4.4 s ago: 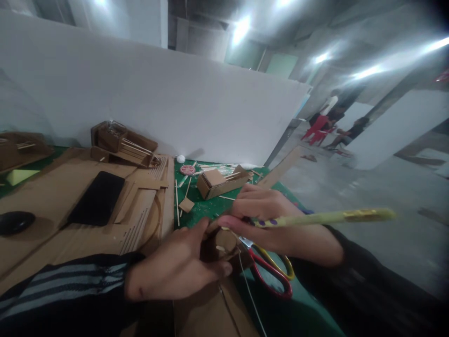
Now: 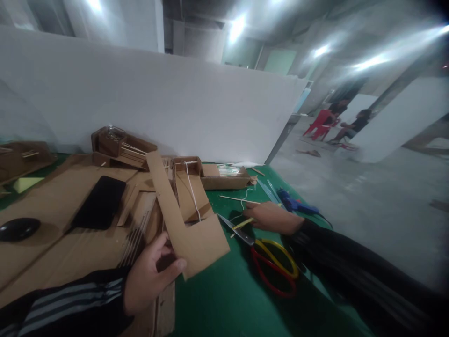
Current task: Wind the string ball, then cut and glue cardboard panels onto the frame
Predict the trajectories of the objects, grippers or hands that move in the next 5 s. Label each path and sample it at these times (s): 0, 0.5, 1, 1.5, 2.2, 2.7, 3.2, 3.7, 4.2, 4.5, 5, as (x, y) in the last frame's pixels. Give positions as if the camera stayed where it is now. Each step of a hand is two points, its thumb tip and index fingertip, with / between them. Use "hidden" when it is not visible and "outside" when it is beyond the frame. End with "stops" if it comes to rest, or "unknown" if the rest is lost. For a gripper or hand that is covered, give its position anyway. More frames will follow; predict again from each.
L-shaped cardboard piece: (181, 234) (206, 252) (212, 248) (242, 257) (233, 250) (232, 252) (230, 252) (227, 251) (229, 255) (228, 256) (221, 254)
yellow patterned pencil: (243, 224) (260, 205) (245, 332) (263, 328) (221, 290) outside (294, 269) (265, 279) (263, 263) (268, 263) (253, 291)
thin wooden stick: hidden (252, 196) (237, 278) (258, 276) (223, 278) (219, 283) (220, 295) (214, 283) (209, 284) stops
scissors with red and yellow handles: (257, 248) (257, 248) (257, 248) (257, 248) (257, 248) (257, 248) (257, 248) (257, 248) (255, 247) (263, 244) (275, 254)
left hand: (185, 255)/(186, 237) (206, 276)/(208, 264) (216, 267)/(214, 257) (242, 276)/(240, 265) (215, 269)/(227, 260) (222, 270)/(225, 251) (223, 284)/(222, 258) (213, 284)/(223, 262) (213, 290)/(226, 269) (217, 292)/(227, 270) (206, 284)/(213, 260)
right hand: (257, 218)/(249, 223) (272, 205)/(269, 205) (250, 320)/(251, 327) (266, 313)/(266, 320) (226, 285)/(226, 287) (300, 271)/(282, 250) (250, 234)/(243, 249) (243, 246)/(236, 242) (250, 244)/(251, 238) (261, 244)/(260, 240) (237, 268)/(229, 254)

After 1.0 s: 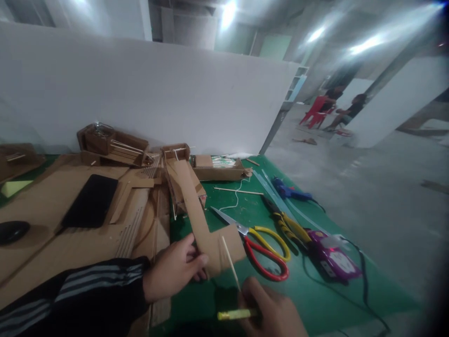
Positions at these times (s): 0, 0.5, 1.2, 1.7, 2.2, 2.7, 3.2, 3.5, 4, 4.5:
L-shaped cardboard piece: (204, 238) (234, 244) (226, 239) (224, 240) (222, 240) (218, 239) (221, 244) (220, 244) (214, 243) (216, 242)
yellow patterned pencil: (239, 314) (256, 309) (216, 277) (354, 313) (284, 252) (257, 263) (257, 249) (261, 248) (246, 276) (244, 277)
thin wooden stick: (232, 265) (251, 262) (218, 266) (214, 271) (214, 282) (208, 271) (203, 272) (202, 271) (204, 271) (211, 274)
scissors with red and yellow handles: (251, 239) (251, 239) (251, 239) (251, 239) (251, 239) (251, 239) (249, 235) (257, 231) (267, 239) (267, 239)
left hand: (209, 256)/(209, 246) (235, 262)/(234, 253) (209, 258)/(221, 248) (216, 258)/(219, 240) (218, 271)/(216, 247) (208, 272)/(217, 251) (208, 278)/(220, 257) (212, 279)/(221, 258) (201, 272)/(207, 250) (211, 273)/(213, 251)
right hand: (244, 302)/(244, 309) (259, 295)/(259, 301) (221, 272)/(220, 274) (288, 253)/(271, 235) (242, 222)/(236, 237) (236, 234)/(229, 231) (244, 232)/(245, 226) (254, 232)/(254, 228) (231, 256)/(222, 243) (231, 256)/(223, 245)

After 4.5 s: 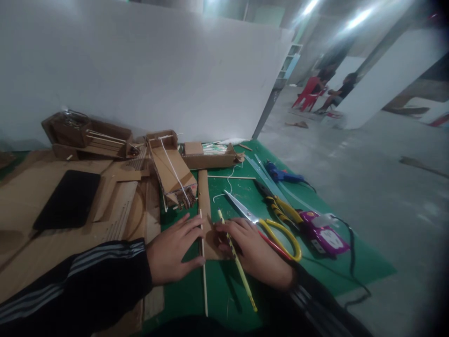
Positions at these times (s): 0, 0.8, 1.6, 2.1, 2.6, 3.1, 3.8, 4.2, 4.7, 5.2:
L-shaped cardboard piece: (208, 231) (206, 210) (206, 210) (206, 210) (206, 210) (206, 210) (209, 231) (212, 232) (220, 216) (189, 200)
yellow patterned pencil: (238, 262) (237, 261) (258, 228) (258, 229) (252, 231) (249, 232) (255, 256) (271, 248) (285, 246) (233, 255)
thin wooden stick: (204, 262) (209, 262) (211, 261) (211, 262) (212, 262) (212, 262) (201, 266) (200, 267) (185, 241) (185, 241)
scissors with red and yellow handles: (260, 224) (260, 224) (260, 224) (260, 224) (260, 224) (260, 224) (260, 224) (260, 224) (260, 224) (251, 220)
left hand: (205, 261)/(206, 240) (210, 262)/(214, 229) (212, 264)/(213, 224) (212, 263)/(212, 225) (210, 262)/(212, 228) (211, 262)/(213, 228) (209, 260)/(197, 237) (208, 263)/(197, 236) (193, 224)/(194, 226) (165, 208)/(172, 205)
right hand: (224, 243)/(216, 233) (224, 243)/(215, 234) (214, 219)/(224, 238) (212, 221)/(222, 239) (211, 230)/(220, 248) (207, 238)/(222, 260) (227, 221)/(221, 217) (228, 223)/(224, 218) (234, 221)/(228, 216) (254, 229)/(249, 221)

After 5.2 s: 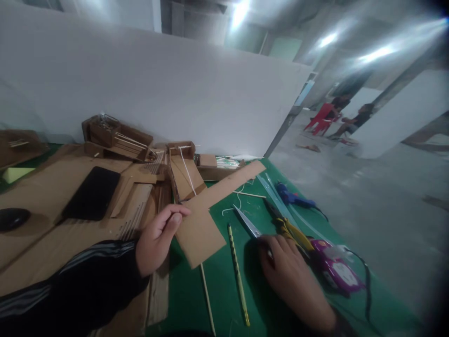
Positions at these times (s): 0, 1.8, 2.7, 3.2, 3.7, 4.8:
L-shaped cardboard piece: (203, 211) (194, 144) (196, 146) (196, 146) (201, 146) hidden
scissors with red and yellow handles: (261, 240) (230, 230) (224, 228) (223, 229) stops
left hand: (181, 215)/(186, 213) (174, 158)/(171, 140) (179, 163)/(174, 143) (176, 163)/(170, 142) (192, 170)/(191, 160) unknown
right hand: (262, 250)/(257, 240) (226, 266)/(209, 234) (218, 254)/(209, 238) (217, 250)/(215, 246) (221, 254)/(206, 237) (216, 248)/(208, 229)

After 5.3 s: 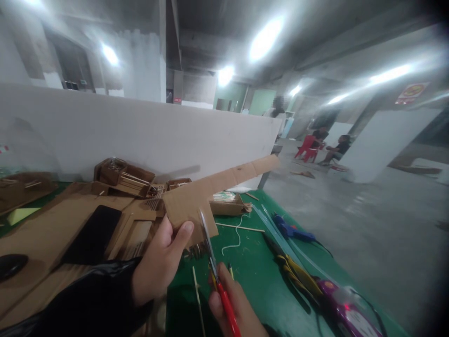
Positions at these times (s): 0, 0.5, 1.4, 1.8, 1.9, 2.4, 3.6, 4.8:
L-shaped cardboard piece: (199, 197) (201, 201) (201, 202) (202, 204) (203, 204) (202, 206) (204, 208) (164, 173)
scissors with red and yellow handles: (215, 273) (216, 274) (217, 274) (218, 276) (218, 277) (220, 281) (220, 282) (225, 271)
left hand: (191, 219)/(188, 203) (195, 223)/(194, 207) (195, 223)/(194, 207) (197, 226)/(196, 210) (198, 227)/(197, 211) (193, 218)/(194, 213) (194, 221)/(195, 215) (179, 198)/(176, 194)
right hand: (210, 292)/(205, 280) (211, 298)/(201, 280) (206, 291)/(208, 293) (214, 288)/(208, 278) unknown

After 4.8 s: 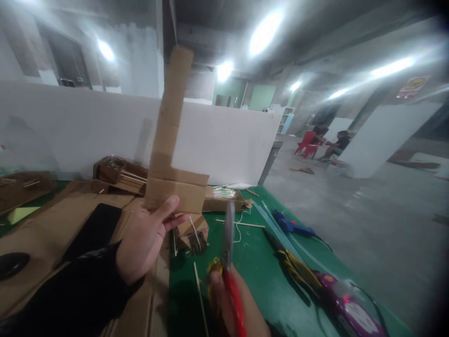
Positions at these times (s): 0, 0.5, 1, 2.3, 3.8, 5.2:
L-shaped cardboard piece: (164, 170) (211, 221) (186, 196) (191, 200) (193, 203) (193, 205)
scissors with red and yellow handles: (227, 267) (268, 255) hidden (220, 271) hidden (222, 273)
left hand: (180, 195)/(177, 191) (210, 237)/(213, 238) (188, 207)/(192, 209) (195, 218)/(198, 218) (198, 220)/(197, 228) (198, 222)/(198, 228)
right hand: (213, 272)/(208, 276) (238, 258)/(235, 265) unknown

